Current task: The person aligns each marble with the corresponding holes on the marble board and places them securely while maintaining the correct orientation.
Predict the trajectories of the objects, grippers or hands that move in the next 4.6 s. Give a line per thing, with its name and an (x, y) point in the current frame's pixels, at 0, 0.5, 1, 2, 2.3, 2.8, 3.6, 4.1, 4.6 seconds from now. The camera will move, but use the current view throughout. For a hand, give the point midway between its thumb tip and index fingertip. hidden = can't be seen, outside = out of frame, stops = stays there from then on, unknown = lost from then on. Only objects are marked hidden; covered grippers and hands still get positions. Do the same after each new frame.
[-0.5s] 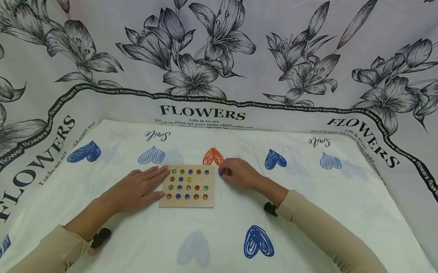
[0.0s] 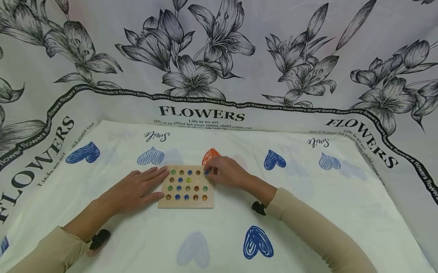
blue glass marble: (206, 172) (196, 177) stops
pale translucent glass marble: hidden hidden hidden hidden (222, 168) (222, 168) (214, 170) (205, 177) (205, 180)
right hand: (198, 176) (189, 179) (188, 180) (215, 168) (214, 169) (214, 170) (206, 172) (197, 179) (196, 182)

